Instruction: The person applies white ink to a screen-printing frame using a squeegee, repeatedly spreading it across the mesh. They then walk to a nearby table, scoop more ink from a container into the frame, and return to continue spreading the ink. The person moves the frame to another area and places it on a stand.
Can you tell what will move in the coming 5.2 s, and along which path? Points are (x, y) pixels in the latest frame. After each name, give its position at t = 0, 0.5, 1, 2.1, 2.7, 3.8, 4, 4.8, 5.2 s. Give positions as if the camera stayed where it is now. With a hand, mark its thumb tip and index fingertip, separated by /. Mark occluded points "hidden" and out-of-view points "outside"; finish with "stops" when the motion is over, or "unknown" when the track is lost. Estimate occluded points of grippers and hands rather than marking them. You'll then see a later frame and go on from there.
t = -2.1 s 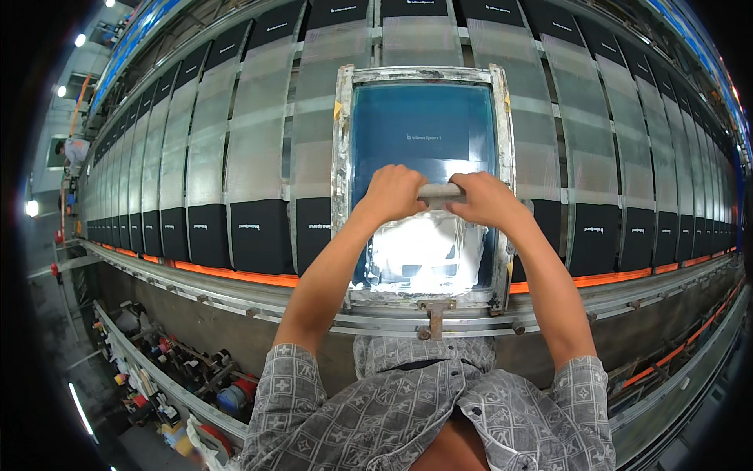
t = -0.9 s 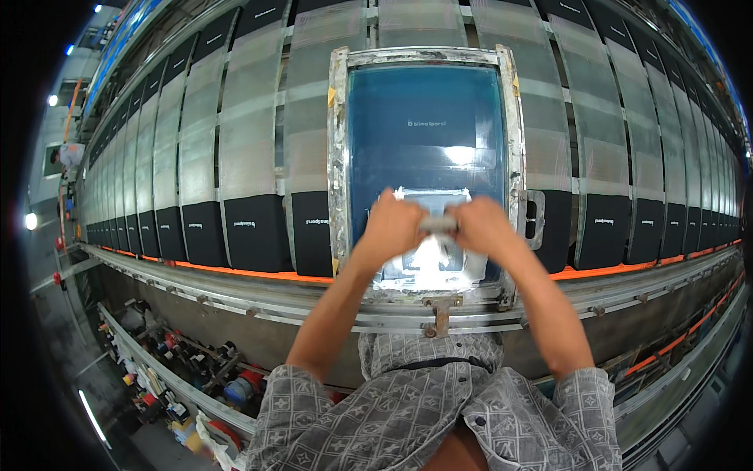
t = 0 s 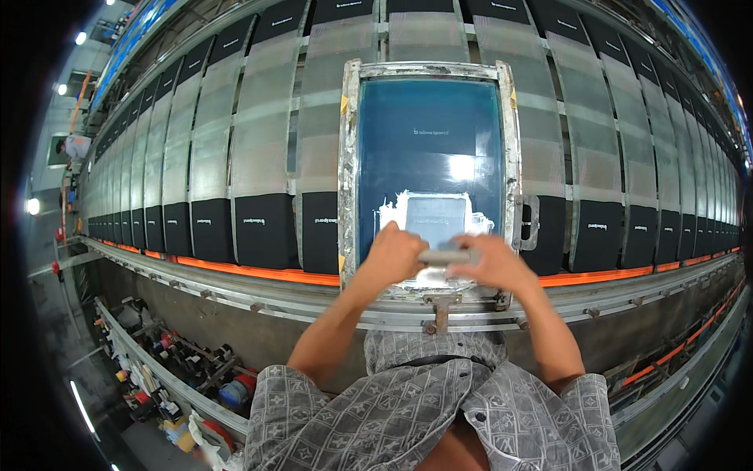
squeegee with gray handle: (441, 257) (433, 255) (332, 263) (340, 208) (341, 208) (322, 282) (273, 264) (258, 185) (264, 256)
metal screen-printing frame with blue mesh: (431, 179) (428, 179) (337, 174) (323, 181) (323, 181) (322, 182) (272, 180) (252, 186) (252, 186)
left hand: (421, 263)/(419, 253) (413, 265)/(426, 252) (319, 272)/(324, 259) (328, 219)/(327, 206) (328, 218)/(325, 208) (304, 282)/(313, 274) (261, 271)/(264, 259) (251, 199)/(252, 186) (256, 265)/(254, 253)
right hand: (461, 255)/(466, 237) (531, 184)/(533, 187) (435, 186)/(439, 191) (351, 218)/(356, 209) (352, 217)/(357, 207) (424, 173)/(429, 181) (356, 184)/(362, 187) (257, 195)/(266, 181) (274, 260)/(274, 250)

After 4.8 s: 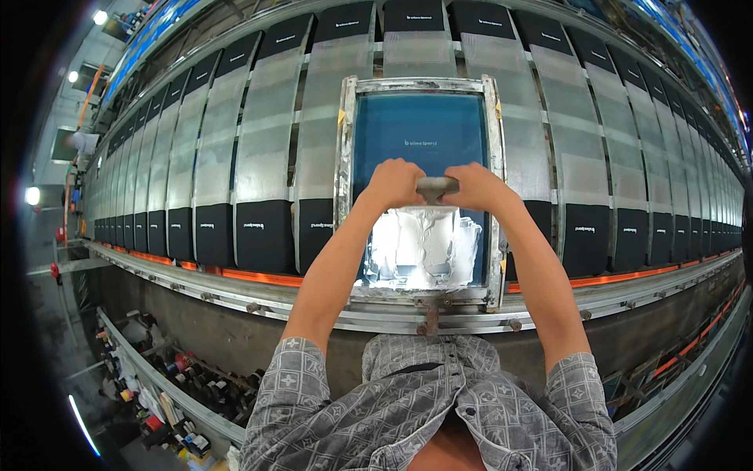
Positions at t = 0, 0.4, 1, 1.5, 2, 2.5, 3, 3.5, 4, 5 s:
squeegee with gray handle: (435, 187) (432, 268) (432, 269) (432, 218) (427, 200) (352, 271) (333, 250) (342, 225) (341, 198) (332, 226)
metal screen-printing frame with blue mesh: (420, 187) (420, 187) (420, 187) (420, 187) (419, 189) (352, 186) (337, 189) (330, 187) stops
left hand: (420, 202)/(418, 187) (420, 279)/(419, 266) (423, 280)/(419, 266) (422, 231)/(417, 220) (416, 207)/(414, 200) (332, 277)/(339, 268) (322, 259)/(320, 250) (328, 236)/(324, 228) (327, 209)/(323, 203) (320, 234)/(315, 225)
right hand: (443, 197)/(449, 184) (447, 272)/(446, 261) (445, 276)/(446, 267) (446, 226)/(448, 218) (513, 197)/(515, 200) (451, 192)/(453, 199) (419, 195)/(429, 195) (355, 237)/(358, 225) (355, 208)/(357, 197) (408, 197)/(420, 189)

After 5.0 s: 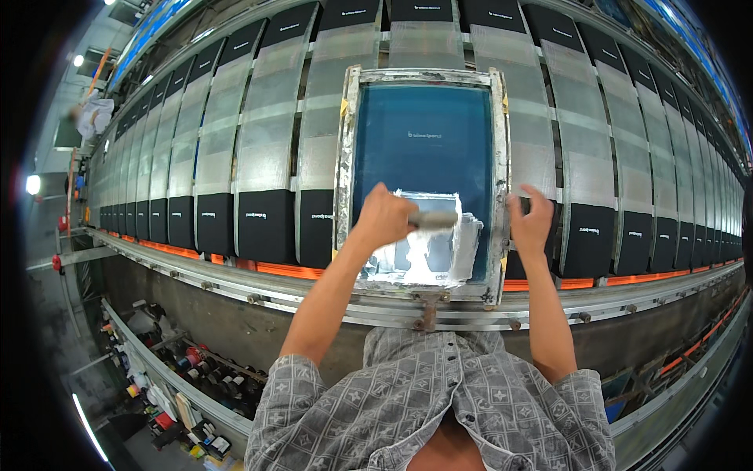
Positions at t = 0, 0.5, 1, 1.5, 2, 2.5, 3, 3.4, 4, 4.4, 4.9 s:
squeegee with gray handle: (428, 220) (392, 279) (326, 266) (330, 183) (336, 189) (335, 214) (333, 251) (333, 207) (258, 252) (262, 221) (264, 253)
metal screen-printing frame with blue mesh: (422, 180) (392, 176) (336, 175) (327, 179) (327, 179) (327, 179) (327, 179) (336, 180) (268, 178) (260, 182) (261, 182)
left hand: (413, 228)/(408, 219) (367, 283)/(384, 271) (314, 271)/(317, 263) (321, 196)/(317, 185) (324, 198)/(319, 189) (323, 220)/(318, 214) (322, 259)/(319, 249) (320, 213)/(323, 206) (245, 254)/(248, 249) (254, 229)/(253, 219) (259, 252)/(256, 246)
right hand: (512, 197)/(522, 190) (491, 183)/(495, 190) (417, 185)/(424, 191) (340, 196)/(346, 186) (349, 201)/(352, 189) (348, 225)/(350, 213) (346, 257)/(352, 245) (424, 180)/(431, 187) (330, 183)/(339, 187) (295, 179)/(310, 177) (270, 258)/(272, 249)

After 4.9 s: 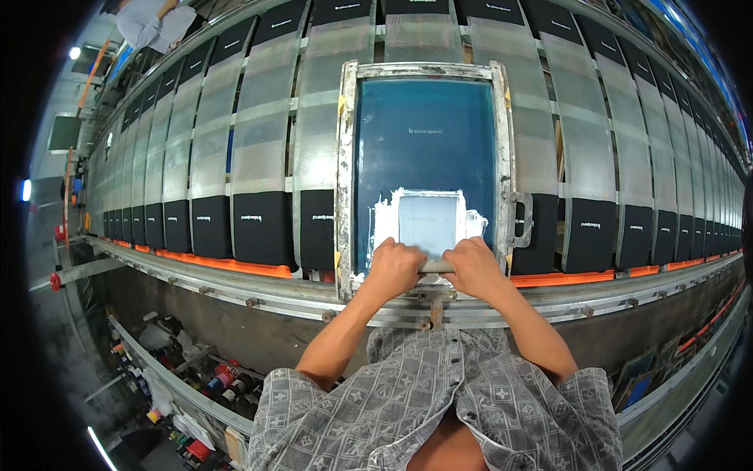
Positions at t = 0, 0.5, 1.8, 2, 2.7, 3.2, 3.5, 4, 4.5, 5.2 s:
squeegee with gray handle: (435, 267) (435, 253) (413, 285) (344, 265) (329, 193) (337, 233) (339, 216) (339, 188) (333, 194) (251, 255)
metal screen-printing frame with blue mesh: (425, 178) (425, 178) (407, 176) (349, 173) (328, 180) (328, 180) (328, 180) (328, 180) (336, 180) (251, 181)
left hand: (425, 266)/(423, 259) (426, 258)/(421, 252) (388, 288)/(402, 276) (331, 270)/(333, 262) (321, 209)/(318, 193) (327, 243)/(320, 234) (330, 224)/(323, 218) (332, 200)/(325, 194) (324, 203)/(321, 192) (243, 258)/(244, 252)
right hand: (445, 272)/(449, 261) (447, 262)/(449, 249) (510, 175)/(512, 182) (445, 182)/(449, 189) (343, 187)/(354, 180) (344, 243)/(348, 234) (347, 223)/(348, 213) (347, 200)/(350, 189) (429, 181)/(435, 181) (319, 185)/(328, 186)

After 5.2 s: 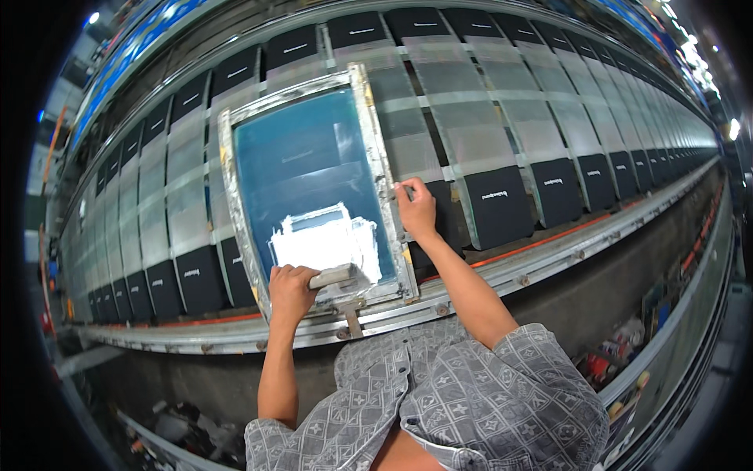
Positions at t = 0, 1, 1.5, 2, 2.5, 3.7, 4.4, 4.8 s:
squeegee with gray handle: (326, 278) (333, 275) (338, 275) (335, 269) (324, 244) (250, 238) (260, 292) (250, 239)
metal screen-printing frame with blue mesh: (311, 197) (312, 204) (312, 204) (312, 204) (318, 205) (238, 228) stops
left hand: (316, 285)/(318, 276) (324, 283)/(321, 276) (328, 282)/(324, 274) (327, 278)/(322, 271) (310, 251)/(315, 244) (245, 251)/(240, 243) (256, 301)/(252, 293) (244, 250)/(240, 243)
right hand: (398, 185)/(403, 185) (348, 282)/(348, 271) (351, 276)/(349, 265) (349, 275)/(347, 263) (399, 182)/(406, 183) (257, 247)/(261, 237) (271, 296)/(269, 287) (258, 246)/(258, 238)

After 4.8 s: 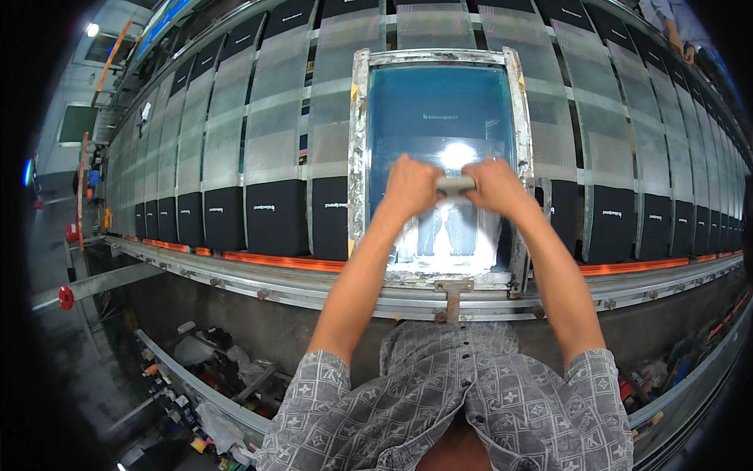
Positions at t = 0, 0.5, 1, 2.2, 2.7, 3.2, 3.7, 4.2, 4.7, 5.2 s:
squeegee with gray handle: (454, 185) (446, 184) (376, 254) (350, 208) (350, 221) (349, 244) (341, 247) (266, 247) (266, 249) (271, 213)
metal screen-printing frame with blue mesh: (440, 165) (438, 164) (371, 165) (339, 167) (339, 167) (339, 167) (346, 168) (270, 167) (276, 172) (266, 170)
left hand: (441, 195)/(438, 185) (434, 193)/(435, 181) (358, 265)/(365, 248) (342, 216)/(338, 207) (341, 230)/(337, 219) (339, 252)/(338, 244) (322, 253)/(333, 243) (259, 254)/(258, 245) (260, 255)/(258, 247) (267, 223)/(265, 212)
right hand: (465, 196)/(467, 187) (539, 175)/(546, 174) (479, 165)/(478, 179) (367, 215)/(368, 207) (369, 229)/(369, 220) (361, 243)/(368, 225) (439, 160)/(448, 163) (336, 171)/(345, 172) (337, 173)/(345, 174) (280, 218)/(281, 211)

